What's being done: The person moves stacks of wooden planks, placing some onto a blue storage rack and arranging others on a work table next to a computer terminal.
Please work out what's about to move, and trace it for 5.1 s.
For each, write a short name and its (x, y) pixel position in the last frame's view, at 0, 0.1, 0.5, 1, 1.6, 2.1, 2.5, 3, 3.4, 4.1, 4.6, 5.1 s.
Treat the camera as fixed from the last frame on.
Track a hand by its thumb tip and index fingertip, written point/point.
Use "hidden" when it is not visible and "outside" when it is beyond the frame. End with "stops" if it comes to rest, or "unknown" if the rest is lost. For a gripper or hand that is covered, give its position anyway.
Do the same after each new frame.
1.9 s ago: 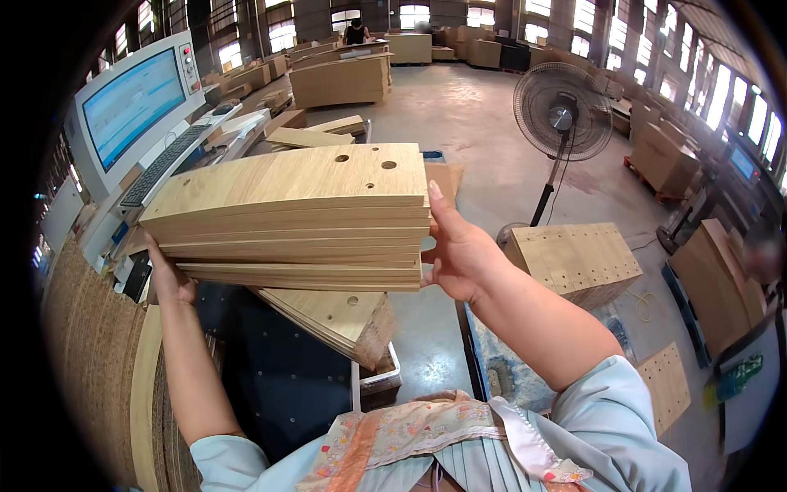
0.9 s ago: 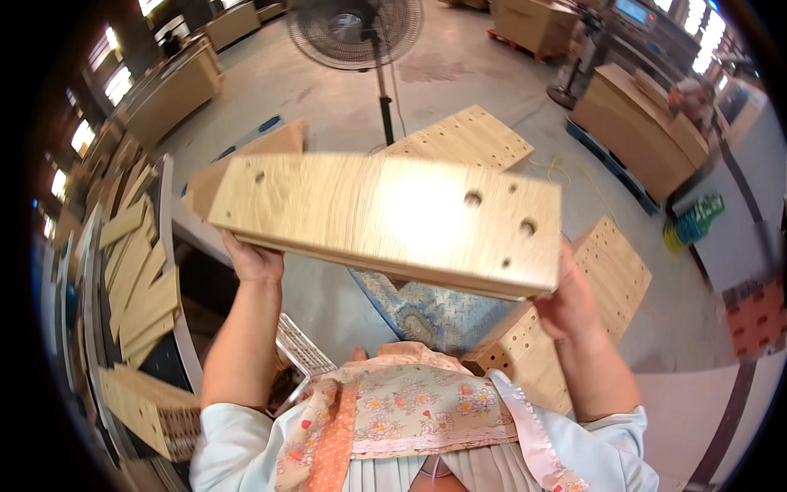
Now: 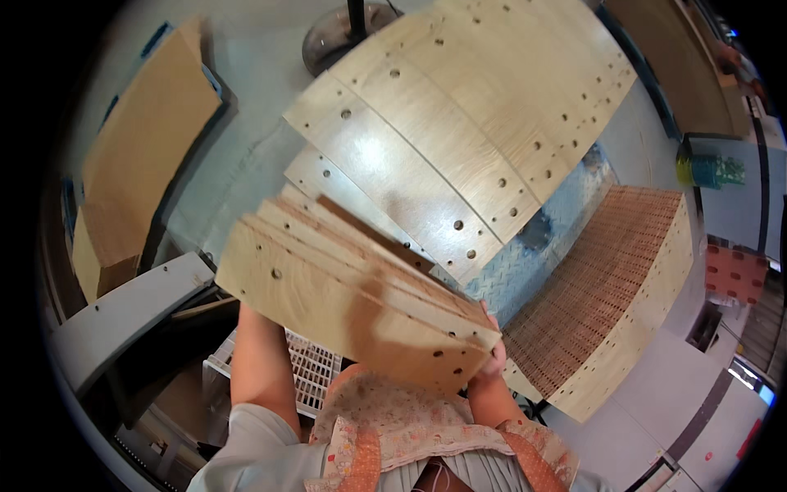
thick stack of drilled wooden planks: (354, 301) (350, 283) (347, 262) (369, 243) (347, 236) (354, 235) (351, 244) (362, 230) (368, 221) (408, 218) (392, 207) (371, 209)
right hand: (491, 330)/(481, 308) (478, 311)/(468, 291) (468, 294)/(447, 284) (475, 285)/(453, 273) (467, 282)/(443, 271) (467, 288)/(448, 280) (458, 273)/(437, 269) (467, 274)/(445, 268) (472, 308)/(452, 300) (475, 295)/(465, 285) (474, 308)/(461, 293) (479, 310)/(462, 292)

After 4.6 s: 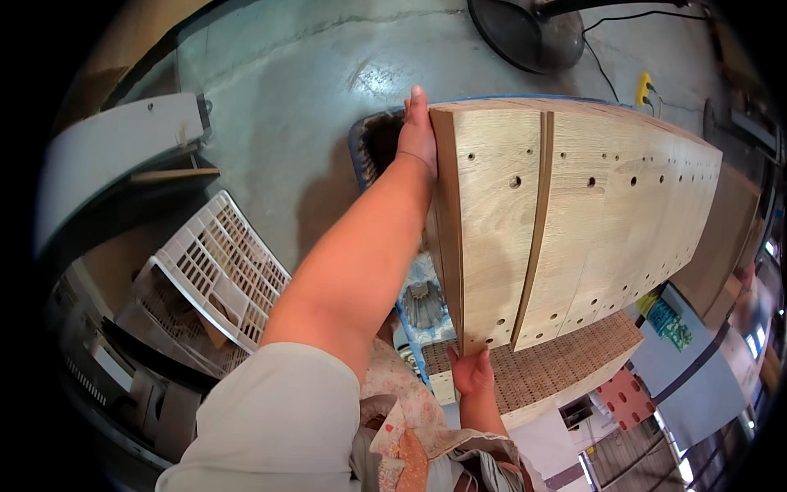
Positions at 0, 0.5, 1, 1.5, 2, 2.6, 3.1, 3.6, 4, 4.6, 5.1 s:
thick stack of drilled wooden planks: (492, 234) (492, 238) (494, 242) (491, 241) (505, 257) (551, 308) (509, 305) (475, 262) (491, 288) (475, 276) (485, 269)
left hand: (413, 89)/(437, 112) (428, 60)/(454, 79) (475, 84)/(471, 107) (471, 85)/(475, 108) (545, 73)/(515, 81) (555, 126)/(516, 96) (447, 233)/(442, 213) (465, 213)/(455, 195) (444, 241)/(450, 224) (421, 236)/(421, 220) (455, 432)/(462, 422)
right hand: (487, 351)/(478, 327) (493, 357)/(481, 329) (492, 338)/(481, 313) (493, 334)/(482, 310) (518, 360)/(500, 321) (525, 322)/(504, 302) (464, 350)/(450, 331) (403, 382)/(388, 365) (405, 403)/(395, 389) (409, 399)/(405, 382) (431, 447)/(455, 424)

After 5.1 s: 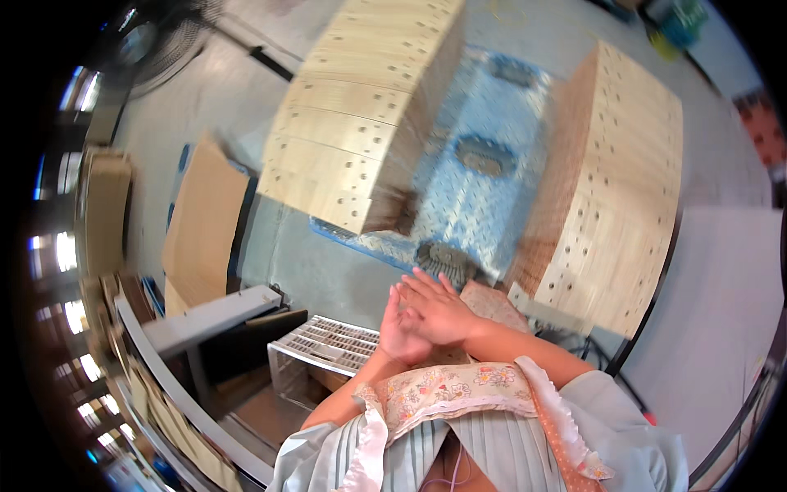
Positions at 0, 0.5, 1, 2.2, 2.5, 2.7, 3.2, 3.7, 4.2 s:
small bunch of drilled wooden planks: hidden hidden outside outside outside outside outside outside (269, 273)
left hand: (397, 287)/(428, 283) (161, 457)/(151, 414) unknown
right hand: (406, 322)/(406, 284) (405, 373)/(393, 354) (391, 446)/(371, 427) (372, 470)/(362, 470) (401, 459)/(389, 456) (400, 452)/(390, 448) (394, 424)/(380, 419) (390, 397)/(378, 392) (466, 318)/(458, 308)

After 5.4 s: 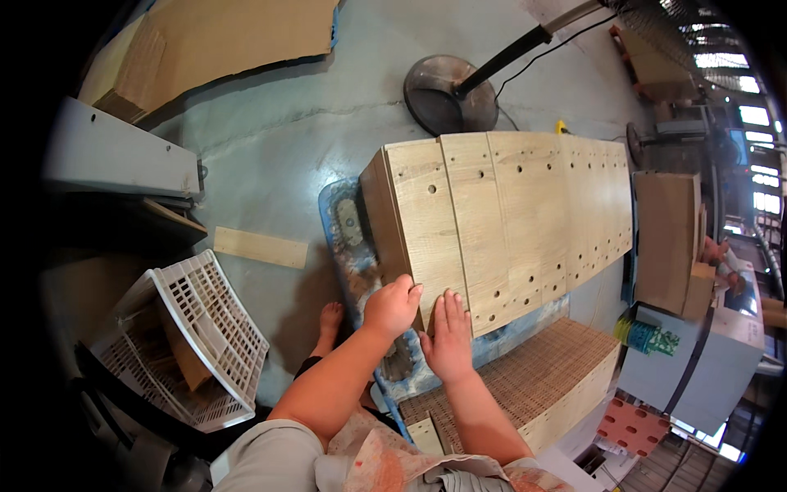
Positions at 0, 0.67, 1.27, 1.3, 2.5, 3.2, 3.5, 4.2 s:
single drilled wooden plank: (261, 247) (261, 247) (261, 247) (262, 246) (346, 300) (369, 343) (371, 389) (331, 365)
left hand: (421, 287)/(407, 292) (376, 280)/(379, 284) (278, 254)/(281, 237) (277, 253)/(281, 236) (337, 347)/(349, 344) (338, 306)/(347, 278) (320, 286)/(309, 286) (259, 284)/(255, 302)
right hand: (424, 336)/(441, 298) (414, 291)/(439, 251) (462, 338)/(495, 296) (466, 343)/(499, 303) (415, 292)/(434, 258) (380, 358)/(372, 342) (391, 399)/(382, 376) (406, 335)/(433, 298)

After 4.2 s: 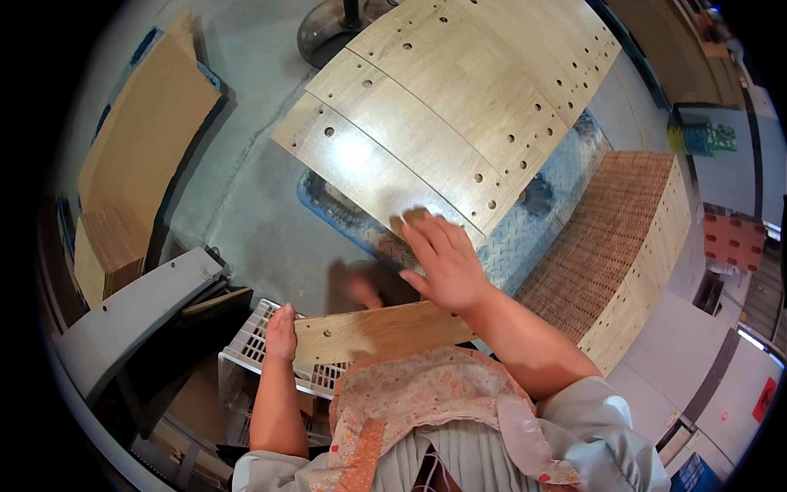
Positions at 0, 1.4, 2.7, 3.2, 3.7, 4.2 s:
small bunch of drilled wooden planks: (369, 178) (348, 303) (371, 174) (380, 183) (376, 186) (373, 188)
single drilled wooden plank: (384, 333) (374, 329) (348, 202) hidden hidden hidden
left hand: (287, 305)/(295, 320) (279, 265)/(287, 265) (363, 221)/(385, 208) (302, 167)/(285, 171) (281, 123)/(268, 122) (316, 165)/(314, 167)
right hand: (411, 275)/(410, 228) (450, 347)/(431, 301) (416, 260)/(418, 202) (483, 288)/(499, 262) (456, 259)/(456, 247) (467, 262)/(493, 226)

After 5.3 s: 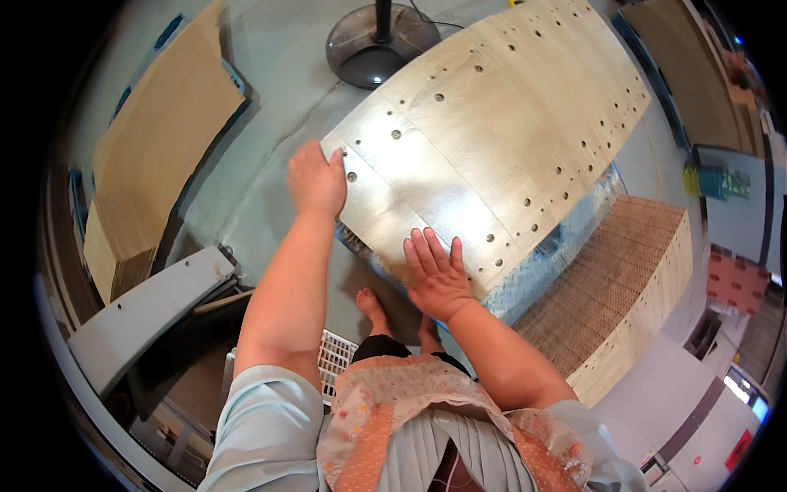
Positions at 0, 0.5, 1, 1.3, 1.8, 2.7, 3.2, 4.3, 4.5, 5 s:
left hand: (337, 152)/(316, 144) (323, 195)/(311, 188) (340, 250)/(358, 233) (374, 235)/(397, 219) (320, 194)/(347, 172) (354, 380)/(367, 359) (355, 430)/(362, 414) outside outside outside
right hand: (412, 285)/(409, 241) (405, 279)/(404, 235) (408, 272)/(406, 227) (412, 267)/(416, 222) (411, 271)/(417, 226) (373, 358)/(350, 325) (348, 490)/(321, 463) outside outside outside

